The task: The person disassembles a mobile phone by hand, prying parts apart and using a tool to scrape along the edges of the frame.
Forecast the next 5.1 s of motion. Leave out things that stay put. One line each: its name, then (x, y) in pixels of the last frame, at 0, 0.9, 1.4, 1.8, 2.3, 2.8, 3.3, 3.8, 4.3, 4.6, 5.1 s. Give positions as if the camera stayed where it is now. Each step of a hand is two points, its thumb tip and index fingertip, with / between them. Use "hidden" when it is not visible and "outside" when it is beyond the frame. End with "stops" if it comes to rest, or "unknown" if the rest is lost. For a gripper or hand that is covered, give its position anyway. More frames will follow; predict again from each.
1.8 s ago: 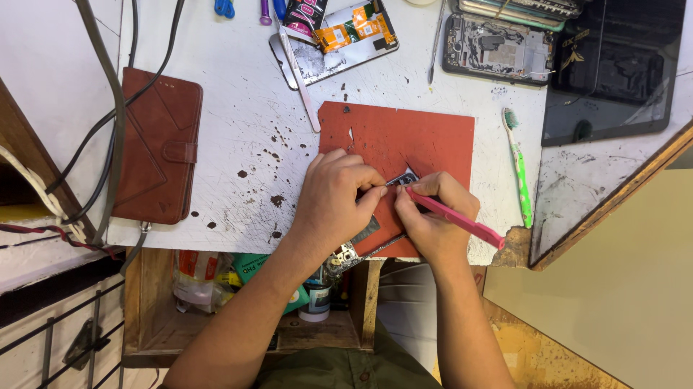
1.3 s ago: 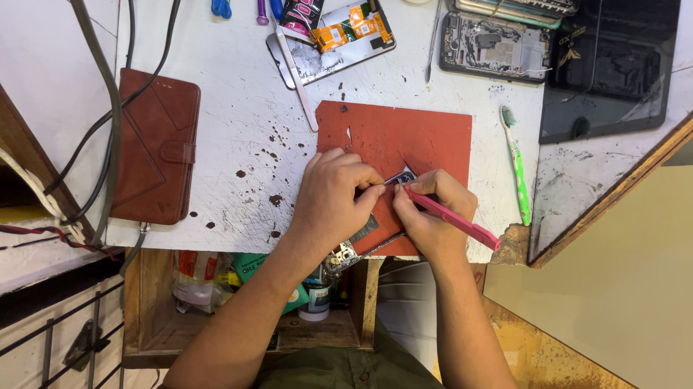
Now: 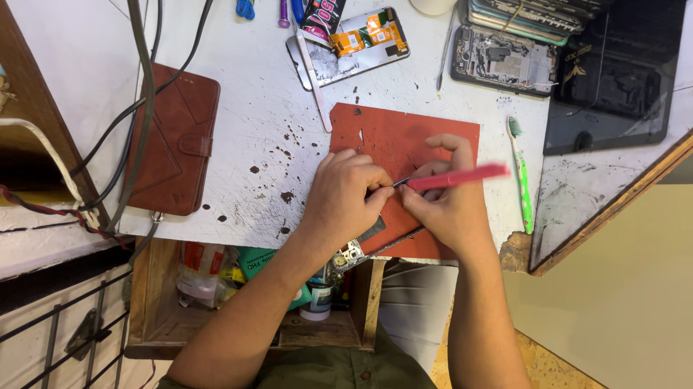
pink utility knife: (455, 178) (456, 170) (469, 204) (464, 201) (470, 200) (465, 201) (467, 200) (467, 198) (468, 197) (467, 201) (460, 209)
right hand: (405, 190)/(433, 147) (407, 187)/(421, 174) (411, 190)/(432, 188) (409, 183)/(429, 188) (409, 187)/(431, 188) (409, 185)/(429, 188) (409, 185)/(429, 187) (410, 183)/(430, 186) (410, 184)/(430, 187) (411, 184)/(430, 188) (408, 187)/(428, 192)

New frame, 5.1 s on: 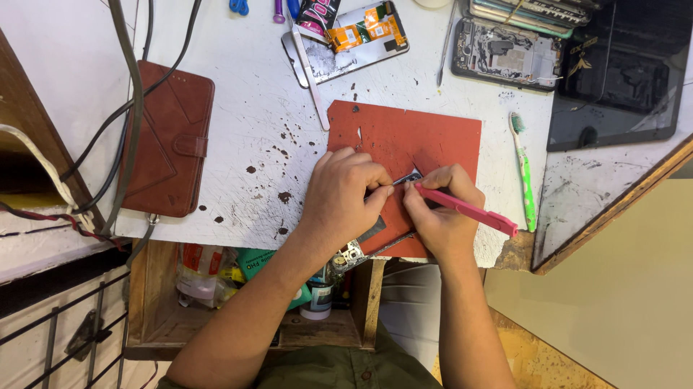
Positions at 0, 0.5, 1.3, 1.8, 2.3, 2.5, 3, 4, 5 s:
pink utility knife: (462, 207) (462, 209) (493, 193) stops
left hand: (388, 188)/(380, 191) (388, 188)/(380, 191) (404, 198)/(400, 182) (406, 189)/(409, 183) (406, 181)/(404, 179) (406, 180)/(404, 178) (400, 178)/(400, 176) (390, 161)/(392, 157) (405, 189)/(411, 179)
right hand: (409, 184)/(430, 190) (409, 185)/(429, 191) (427, 174)/(453, 176) stops

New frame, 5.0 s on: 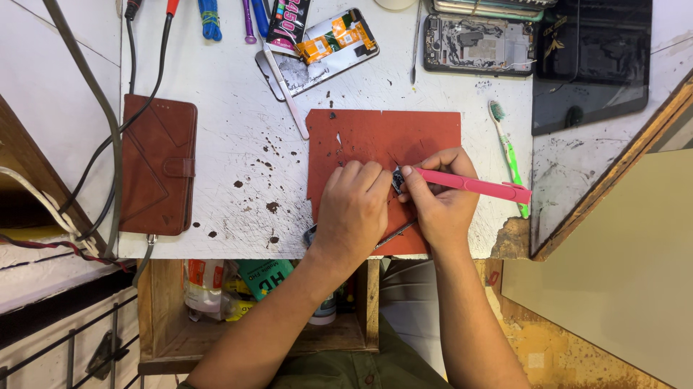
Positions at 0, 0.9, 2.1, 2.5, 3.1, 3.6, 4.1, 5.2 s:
pink utility knife: (469, 184) (469, 184) (444, 170) (447, 170) (470, 162) (466, 171) (455, 168) (455, 179)
left hand: (384, 189)/(388, 179) (384, 178)/(382, 176) (368, 174)/(368, 132) (368, 173)/(368, 133) (377, 182)/(382, 167) (380, 170)/(376, 173) (372, 166)/(367, 136) (371, 166)/(367, 140)
right hand: (407, 168)/(426, 168) (407, 168)/(426, 170) (394, 189)/(418, 145) (394, 182)/(409, 168) (406, 176)/(429, 162) (406, 176)/(428, 164) (398, 177)/(416, 166) (397, 176)/(414, 174)

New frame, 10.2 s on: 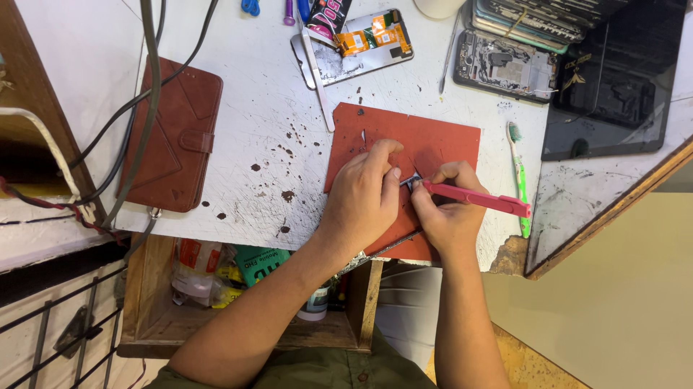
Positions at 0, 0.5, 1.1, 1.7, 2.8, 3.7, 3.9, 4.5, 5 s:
pink utility knife: (475, 197) (478, 195) (475, 195) (471, 196) (476, 195) (512, 197) (504, 209) (488, 202) (462, 183)
stripped phone frame: (378, 220) (378, 220) (378, 220) (377, 218) (377, 220) (384, 228) (388, 227) (394, 231) (393, 231)
left hand: (395, 171)/(397, 149) (395, 170)/(397, 148) (394, 171)/(396, 149) (393, 170)/(396, 149) (394, 172)/(396, 150) (400, 189)/(399, 174) (398, 185)/(394, 175) (390, 176)/(387, 178) (393, 189)/(384, 187)
right hand: (420, 182)/(436, 183) (421, 181)/(438, 183) (420, 181)/(438, 182) (420, 179)/(436, 182) (420, 181)/(438, 183) (454, 172)/(475, 170) (456, 182)/(469, 176) (428, 193)/(446, 182) (404, 181)/(420, 175)

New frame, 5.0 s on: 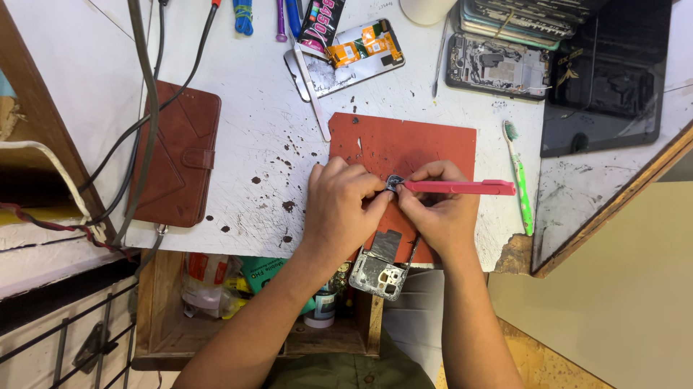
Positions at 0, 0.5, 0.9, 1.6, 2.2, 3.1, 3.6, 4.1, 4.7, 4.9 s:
pink utility knife: (457, 187) (452, 193) (457, 192) (453, 194) (473, 190) (455, 174) (455, 178) stops
left hand: (388, 196)/(380, 194) (386, 195)/(371, 200) (385, 195)/(371, 201) (386, 195)/(368, 202) (391, 189)/(390, 172) (383, 193)/(370, 198) stops
right hand: (400, 187)/(416, 181) (400, 182)/(411, 181) (398, 185)/(412, 181) (399, 181)/(413, 180) (405, 189)/(422, 182) (396, 183)/(417, 166) (397, 177)/(417, 171) stops

